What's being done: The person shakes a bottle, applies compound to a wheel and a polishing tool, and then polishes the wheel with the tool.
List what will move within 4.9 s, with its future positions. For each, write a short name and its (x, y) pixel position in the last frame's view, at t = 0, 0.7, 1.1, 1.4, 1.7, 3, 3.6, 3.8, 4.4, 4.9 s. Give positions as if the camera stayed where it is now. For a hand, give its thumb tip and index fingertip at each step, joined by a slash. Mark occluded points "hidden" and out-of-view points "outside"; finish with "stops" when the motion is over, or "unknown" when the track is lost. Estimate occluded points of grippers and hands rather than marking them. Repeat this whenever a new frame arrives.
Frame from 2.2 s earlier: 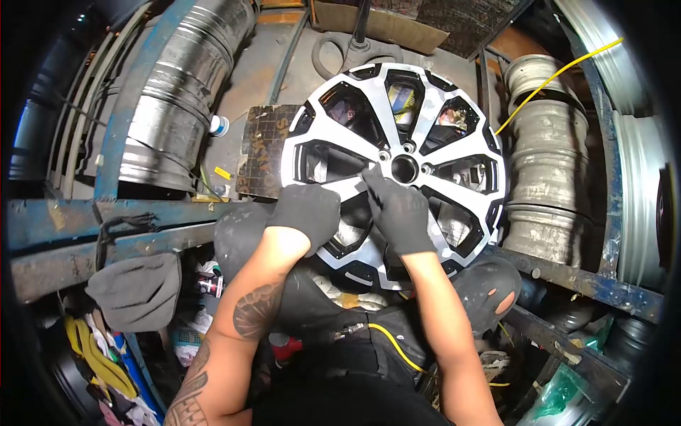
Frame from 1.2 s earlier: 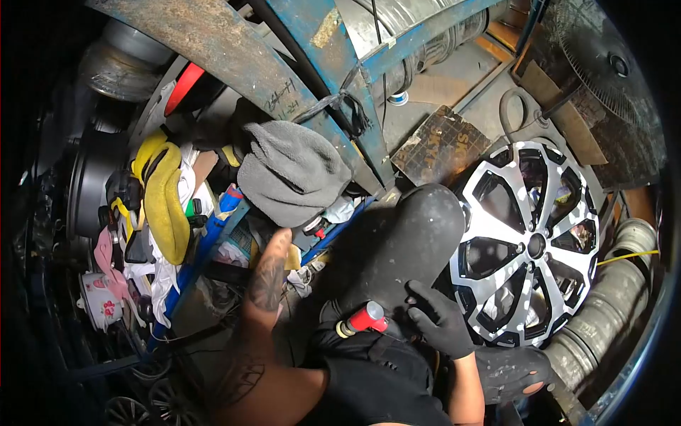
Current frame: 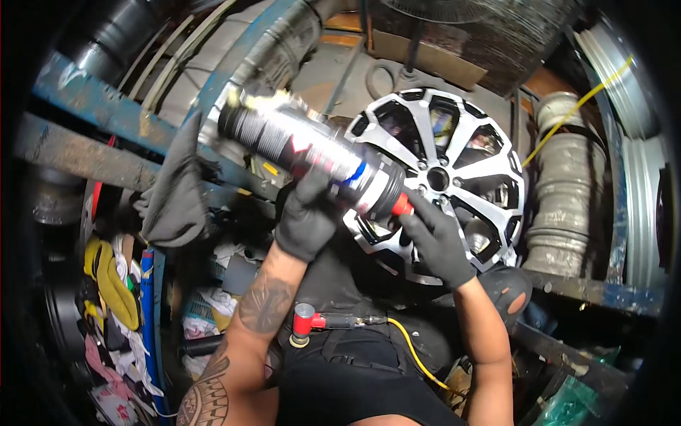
black compound bottle with red nozzle: (314, 155) (401, 103) (418, 99) (480, 130) (403, 77) (550, 197) (577, 157) (476, 167) (579, 192) (459, 141)
left hand: (306, 179)/(329, 152) (397, 64)/(420, 74) (455, 114)/(455, 106) (494, 146)/(475, 108) (386, 53)/(417, 56) (357, 58)/(373, 58) (322, 65)/(339, 52) (359, 77)/(368, 72) (311, 63)/(328, 58) (463, 105)/(471, 114)
right hand: (405, 219)/(400, 191) (443, 176)/(456, 147) (416, 184)/(419, 173) (418, 195)/(426, 174) (448, 177)/(437, 149) (476, 187)/(468, 184) (516, 180)/(501, 172) (425, 205)/(420, 203) (494, 178)/(477, 177) (411, 210)/(413, 200)

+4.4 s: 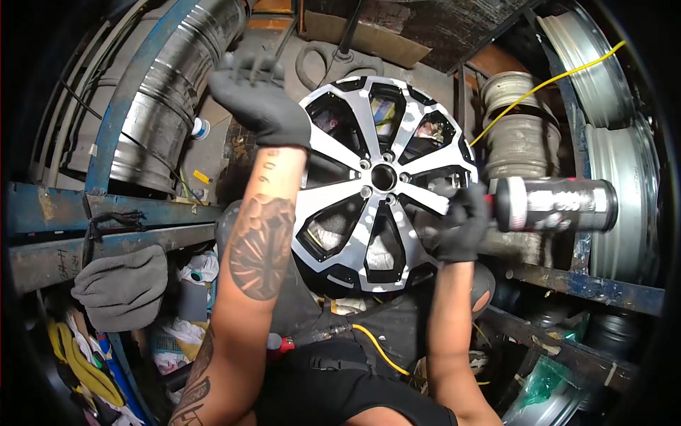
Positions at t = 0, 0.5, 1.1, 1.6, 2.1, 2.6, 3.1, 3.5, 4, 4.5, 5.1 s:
black compound bottle with red nozzle: (551, 204) (413, 145) (437, 145) (525, 140) (387, 125) (499, 119) (494, 122) (361, 104) (346, 83) (354, 88) (308, 82)
left hand: (224, 69)/(248, 57) (423, 110)/(428, 114) (440, 131)/(429, 111) (223, 63)/(254, 38) (349, 64)/(363, 66) (398, 101)/(401, 83) (372, 90)/(368, 74) (335, 67)/(379, 75) (319, 48)/(362, 58) (335, 40)/(371, 51) (269, 38)/(305, 42)
right hand: (455, 190)/(435, 187) (360, 230)/(362, 215) (392, 205)/(387, 179) (370, 215)/(376, 186) (390, 198)/(403, 169) (428, 197)/(455, 167) (434, 191)/(463, 159) (397, 195)/(419, 155) (402, 200)/(383, 169) (420, 209)/(385, 170) (344, 210)/(354, 180)

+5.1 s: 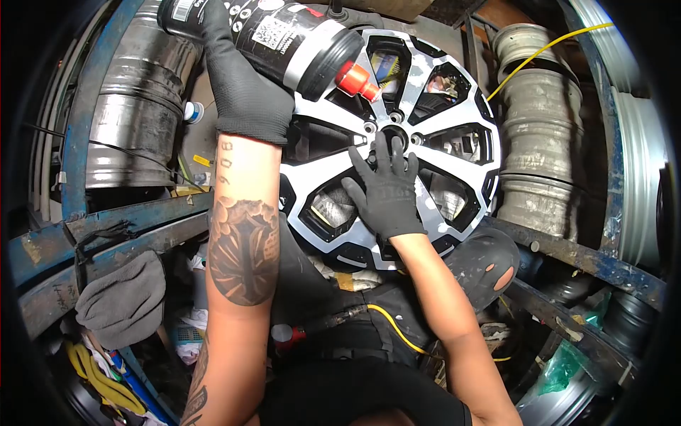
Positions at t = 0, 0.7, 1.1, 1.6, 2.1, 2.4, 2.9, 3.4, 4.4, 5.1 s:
black compound bottle with red nozzle: (271, 39) (279, 41) (284, 34) (277, 38) (273, 35) (386, 71) (229, 317) hidden hidden hidden
left hand: (210, 1)/outside (218, 8)/outside (229, 5)/outside (217, 9)/outside (214, 5)/outside (354, 43)/(389, 52) (210, 306)/(203, 295) (208, 269)/(200, 259) (226, 289)/(209, 283) (243, 295)/(201, 281)
right hand: (348, 182)/(357, 147) (357, 177)/(366, 148) (336, 182)/(346, 149) (332, 204)/(337, 171) (351, 189)/(356, 159) (490, 150)/(475, 104) (426, 193)/(400, 160) (322, 285)/(293, 244) (329, 187)/(337, 152) (355, 183)/(364, 152)

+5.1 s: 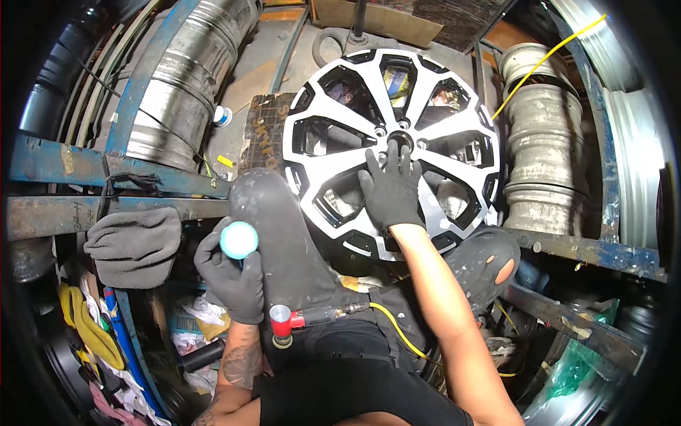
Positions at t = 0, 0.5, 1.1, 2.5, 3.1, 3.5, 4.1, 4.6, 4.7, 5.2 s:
red pneumatic polisher: (283, 321) (283, 321) (283, 321) (423, 145) (370, 173) (374, 174) (363, 229) (361, 210) (363, 209) (369, 232)
teal foam polishing pad: (238, 240) (298, 206) (296, 210) (354, 124) (344, 117) (326, 121) (247, 244) (195, 250) (217, 253) (314, 206)
worn yellowish polishing pad: (282, 343) (282, 343) (282, 343) (374, 132) (337, 154) (331, 161) (249, 279) hidden hidden hidden
left hand: (251, 250)/(216, 228) (309, 223)/(283, 187) (301, 227)/(281, 196) (354, 140)/(355, 114) (325, 122)/(354, 120) (300, 122)/(340, 120) (251, 256)/(245, 227) (198, 257)/(195, 246) (211, 266)/(212, 245) (290, 220)/(321, 194)
right hand: (363, 174)/(374, 149) (325, 231)/(303, 202) (320, 235)/(319, 199) (432, 160)/(430, 137) (370, 200)/(389, 150) (372, 199)/(383, 159) (376, 256)/(338, 219) (355, 236)/(347, 197) (355, 237)/(352, 193) (360, 272)/(380, 202)

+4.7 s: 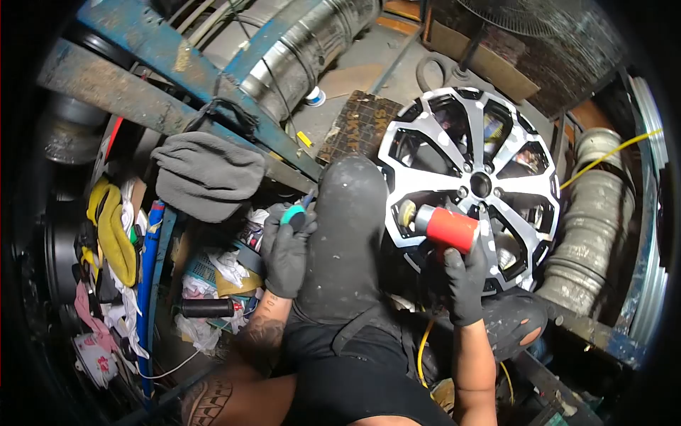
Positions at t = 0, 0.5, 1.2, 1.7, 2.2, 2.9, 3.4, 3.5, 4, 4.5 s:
red pneumatic polisher: (450, 228) (475, 254) (470, 256) (481, 249) (481, 250) (488, 234) (475, 239) (471, 242) (469, 235) (482, 219)
teal foam polishing pad: (293, 216) (416, 208) (438, 207) (438, 201) (436, 201) (434, 203) (448, 196) (448, 195) (448, 193) (459, 184)
left hand: (282, 226)/(289, 207) (394, 212)/(423, 201) (417, 215)/(442, 206) (418, 207)/(439, 201) (436, 223)/(434, 214) (424, 214)/(431, 208) (427, 206)/(443, 175) (429, 205)/(439, 174) (448, 192)/(449, 191) (452, 179)/(464, 176)
right hand: (445, 248)/(448, 211) (437, 279)/(474, 226) (437, 280)/(475, 226) (439, 272)/(485, 222) (438, 273)/(484, 223) (471, 250)/(472, 213) (439, 259)/(480, 216) (436, 262)/(476, 217) (441, 259)/(476, 210) (450, 243)/(489, 197)

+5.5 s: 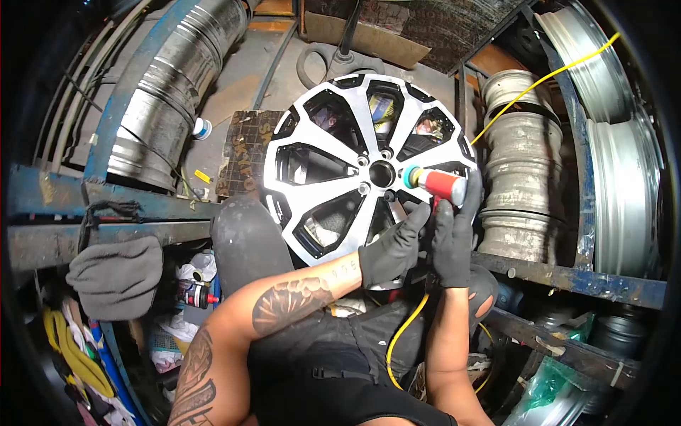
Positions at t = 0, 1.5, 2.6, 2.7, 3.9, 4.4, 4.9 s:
red pneumatic polisher: (439, 184) (371, 171) (371, 174) (372, 171) (370, 173) (368, 175) (367, 178)
teal foam polishing pad: (411, 177) (348, 178) stops
left hand: (420, 202)/(447, 212) (394, 186)/(393, 186) (395, 190)/(397, 188) (396, 190)/(397, 188) (394, 192)/(396, 192) (393, 192)/(399, 192) (394, 198)/(396, 190)
right hand: (443, 201)/(472, 169) (372, 174)/(381, 151) (373, 177)/(379, 152) (372, 177)/(378, 152) (370, 179)/(379, 154) (370, 184)/(377, 156) (365, 182)/(376, 156)

